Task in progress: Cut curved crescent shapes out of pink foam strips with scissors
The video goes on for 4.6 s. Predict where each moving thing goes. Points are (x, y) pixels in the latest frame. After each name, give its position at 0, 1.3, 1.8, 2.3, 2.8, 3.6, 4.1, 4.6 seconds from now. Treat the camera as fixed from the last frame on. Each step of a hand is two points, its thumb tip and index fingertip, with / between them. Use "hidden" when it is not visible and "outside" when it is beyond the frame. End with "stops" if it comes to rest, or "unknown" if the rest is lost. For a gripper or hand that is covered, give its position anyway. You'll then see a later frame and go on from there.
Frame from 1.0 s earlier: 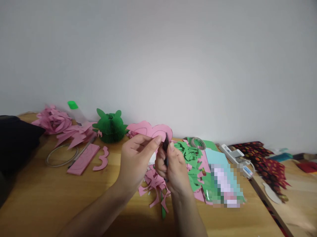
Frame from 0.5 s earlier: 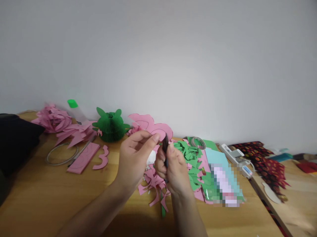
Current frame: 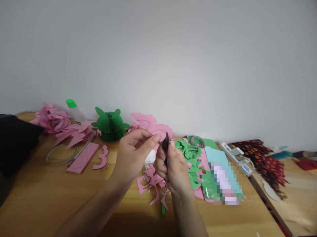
pink foam double-crescent piece: (152, 126) (158, 125) (158, 124) (160, 127) (161, 128) (162, 130) (163, 132) (164, 134)
left hand: (159, 136)/(155, 144) (155, 133)/(153, 136) (152, 132)/(151, 135) (155, 134)/(154, 138) (153, 133)/(152, 136) (154, 136)/(153, 138) (154, 139)/(153, 144) (156, 138)/(154, 144)
right hand: (172, 141)/(162, 160) (168, 141)/(161, 160) (167, 142)/(160, 162) (168, 141)/(160, 161) (166, 142)/(160, 162) (166, 145)/(161, 163) (165, 146)/(162, 165) (165, 147)/(163, 166)

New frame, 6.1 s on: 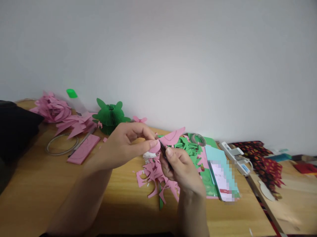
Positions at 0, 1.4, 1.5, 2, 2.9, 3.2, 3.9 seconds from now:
black thread snips: (165, 153) (181, 159) (185, 161) (188, 164) (172, 142) stops
pink foam double-crescent piece: (163, 140) (169, 155) (167, 156) (178, 163) (176, 125) stops
left hand: (157, 142)/(155, 148) (173, 155)/(169, 156) (171, 156)/(168, 158) (178, 161)/(175, 165) (166, 133)/(163, 136) (168, 135)/(165, 138) (168, 134)/(165, 138)
right hand: (166, 146)/(168, 170) (175, 153)/(177, 163) (178, 156)/(180, 166) (179, 167)/(186, 174) (180, 135)/(167, 153) (181, 135)/(170, 155) (180, 135)/(171, 158)

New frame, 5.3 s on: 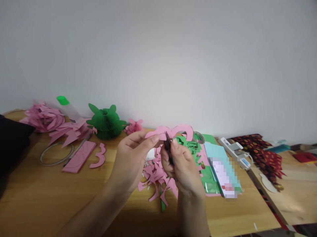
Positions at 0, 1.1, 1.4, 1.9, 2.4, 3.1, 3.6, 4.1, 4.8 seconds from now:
pink foam double-crescent piece: (170, 132) (168, 133) (153, 124) (162, 133) (163, 135) (162, 134) (161, 135) (161, 135) (157, 134)
left hand: (159, 134)/(158, 136) (160, 135)/(156, 137) (148, 127)/(143, 132) (159, 138)/(155, 141) (163, 140)/(159, 142) (164, 139)/(161, 141) (162, 141)/(160, 142) (163, 142)/(159, 142) (156, 138)/(152, 143)
right hand: (172, 139)/(167, 163) (171, 138)/(165, 162) (170, 143)/(161, 166) (172, 141)/(160, 166) (172, 141)/(168, 167) (172, 141)/(169, 170) (170, 142)/(170, 171) (170, 143)/(171, 168) (169, 143)/(166, 171)

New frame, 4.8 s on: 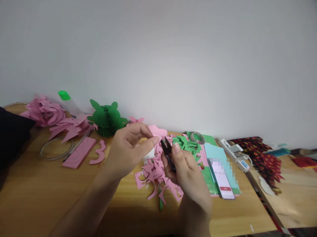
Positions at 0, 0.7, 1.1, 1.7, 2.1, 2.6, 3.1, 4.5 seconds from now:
black thread snips: (167, 151) (167, 154) (165, 150) (164, 145) (164, 143) (159, 136) stops
pink foam double-crescent piece: (158, 133) (157, 138) (156, 135) (156, 132) (155, 131) (153, 122) stops
left hand: (158, 137)/(153, 142) (160, 144)/(154, 148) (160, 141)/(155, 144) (159, 138)/(153, 140) (159, 135)/(154, 137) (159, 126)/(155, 129) (154, 124)/(152, 128) (153, 125)/(154, 128)
right hand: (171, 143)/(166, 170) (170, 144)/(172, 176) (166, 140)/(169, 166) (168, 136)/(167, 161) (166, 133)/(165, 156) (164, 126)/(155, 144) (162, 132)/(153, 142) (162, 134)/(155, 142)

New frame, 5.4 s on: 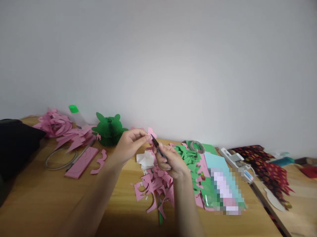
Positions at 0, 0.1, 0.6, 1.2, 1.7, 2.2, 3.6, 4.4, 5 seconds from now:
black thread snips: (158, 147) (158, 147) (158, 147) (159, 148) (158, 148) (159, 149) (167, 143) (179, 137) (183, 139)
pink foam double-crescent piece: (151, 134) (151, 133) (152, 135) (152, 137) (152, 138) (152, 141) (156, 141) (163, 146) (140, 145)
left hand: (152, 137)/(151, 141) (152, 137)/(151, 141) (153, 139)/(153, 143) (153, 140)/(152, 143) (153, 143)/(152, 146) (153, 144)/(152, 146) (156, 139)/(154, 140) (160, 147)/(161, 143) (133, 149)/(133, 147)
right hand: (159, 143)/(154, 153) (159, 143)/(154, 153) (159, 144)/(155, 154) (160, 144)/(155, 155) (160, 145)/(157, 156) (160, 145)/(156, 157) (169, 137)/(161, 145) (169, 139)/(169, 143) (174, 138)/(171, 141)

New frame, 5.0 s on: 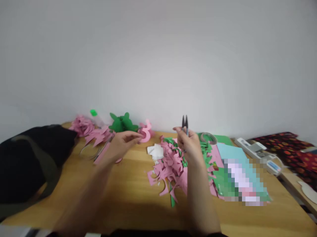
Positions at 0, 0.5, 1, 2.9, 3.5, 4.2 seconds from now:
black thread snips: (185, 128) (181, 127) (181, 127) (178, 127) (180, 129) (176, 128)
pink foam double-crescent piece: (145, 134) (118, 153) (119, 152) (117, 154) stops
pink foam strip with traced curves: (103, 153) (103, 153) (103, 153) (105, 153) (166, 124) (147, 119)
left hand: (141, 140)/(141, 139) (116, 157)/(116, 158) (116, 157)/(118, 158) (109, 151)/(104, 156) (171, 129)/(160, 137) (159, 125)/(157, 129)
right hand: (175, 127)/(175, 130) (172, 129)/(171, 132) (173, 129)/(172, 132) (170, 129)/(170, 133) (169, 130)/(172, 135) (180, 124)/(168, 130)

